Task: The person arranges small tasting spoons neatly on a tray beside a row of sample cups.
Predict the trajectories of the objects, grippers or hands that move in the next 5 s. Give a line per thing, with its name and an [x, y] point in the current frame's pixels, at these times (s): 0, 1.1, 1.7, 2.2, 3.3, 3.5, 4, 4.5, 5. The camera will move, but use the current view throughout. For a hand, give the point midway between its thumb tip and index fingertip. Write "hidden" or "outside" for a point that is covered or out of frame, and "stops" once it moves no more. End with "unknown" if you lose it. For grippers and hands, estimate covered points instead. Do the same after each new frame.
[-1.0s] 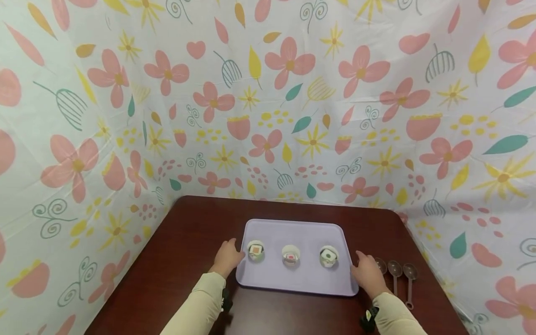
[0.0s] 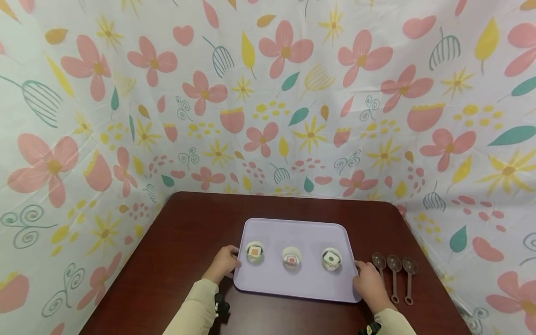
brown tasting spoon: [410, 278] [410, 278] [410, 278] [410, 275] [410, 274] [410, 271] [398, 261] [380, 258] [366, 256]
right hand: [367, 270] [411, 260] [425, 274] [417, 279] [418, 276] [418, 273] [406, 265] [389, 262] [375, 260]

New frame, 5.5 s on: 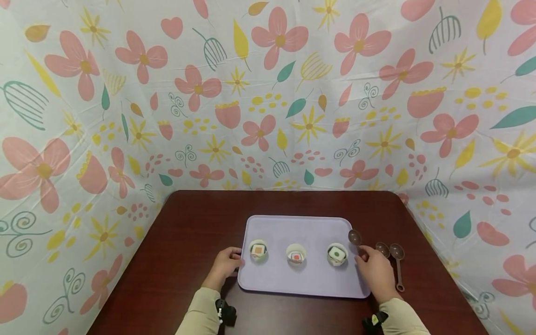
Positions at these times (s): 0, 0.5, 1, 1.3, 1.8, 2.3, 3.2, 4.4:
right hand: [367, 254] [363, 258] [362, 259] [362, 260] [363, 259] [384, 253] [408, 267] [415, 267]

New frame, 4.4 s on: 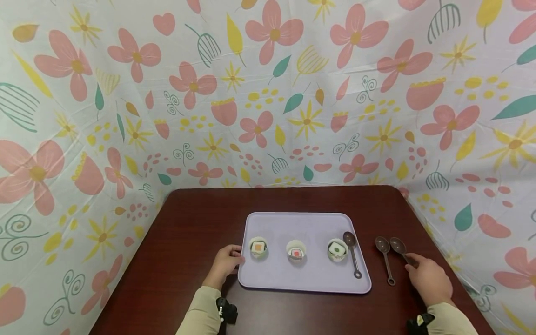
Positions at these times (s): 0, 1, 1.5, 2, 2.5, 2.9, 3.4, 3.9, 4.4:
brown tasting spoon: [406, 258] [389, 240] [373, 239] [358, 237] [343, 237] [331, 240] [323, 241] [317, 245] [313, 250]
right hand: [416, 261] [397, 245] [380, 243] [366, 241] [352, 240] [340, 242] [332, 242] [325, 246] [323, 251]

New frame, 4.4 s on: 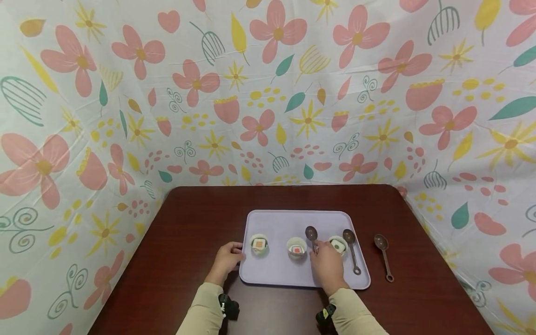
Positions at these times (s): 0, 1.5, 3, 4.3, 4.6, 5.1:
brown tasting spoon: [385, 256] [385, 256] [383, 255] [386, 253] [381, 246] [372, 235]
right hand: [323, 248] [321, 250] [387, 246] [394, 255] [389, 250] [378, 239]

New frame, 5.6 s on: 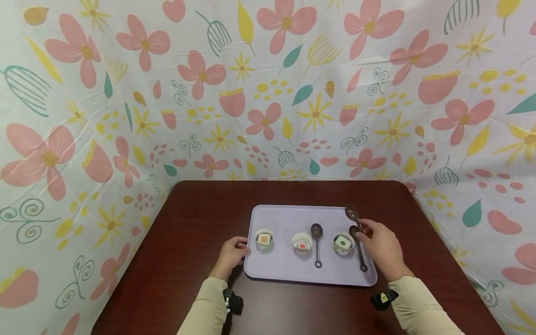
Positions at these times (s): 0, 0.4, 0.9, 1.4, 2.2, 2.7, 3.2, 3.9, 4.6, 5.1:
brown tasting spoon: [360, 226] [340, 224] [314, 225] [294, 230] [281, 238] stops
right hand: [367, 228] [347, 226] [321, 227] [301, 232] [290, 242] [292, 243] [291, 247] [287, 247] stops

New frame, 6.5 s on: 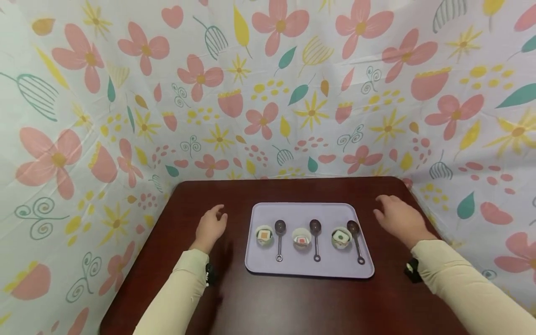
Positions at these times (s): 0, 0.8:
left hand: [233, 210] [238, 197]
right hand: [385, 205] [396, 198]

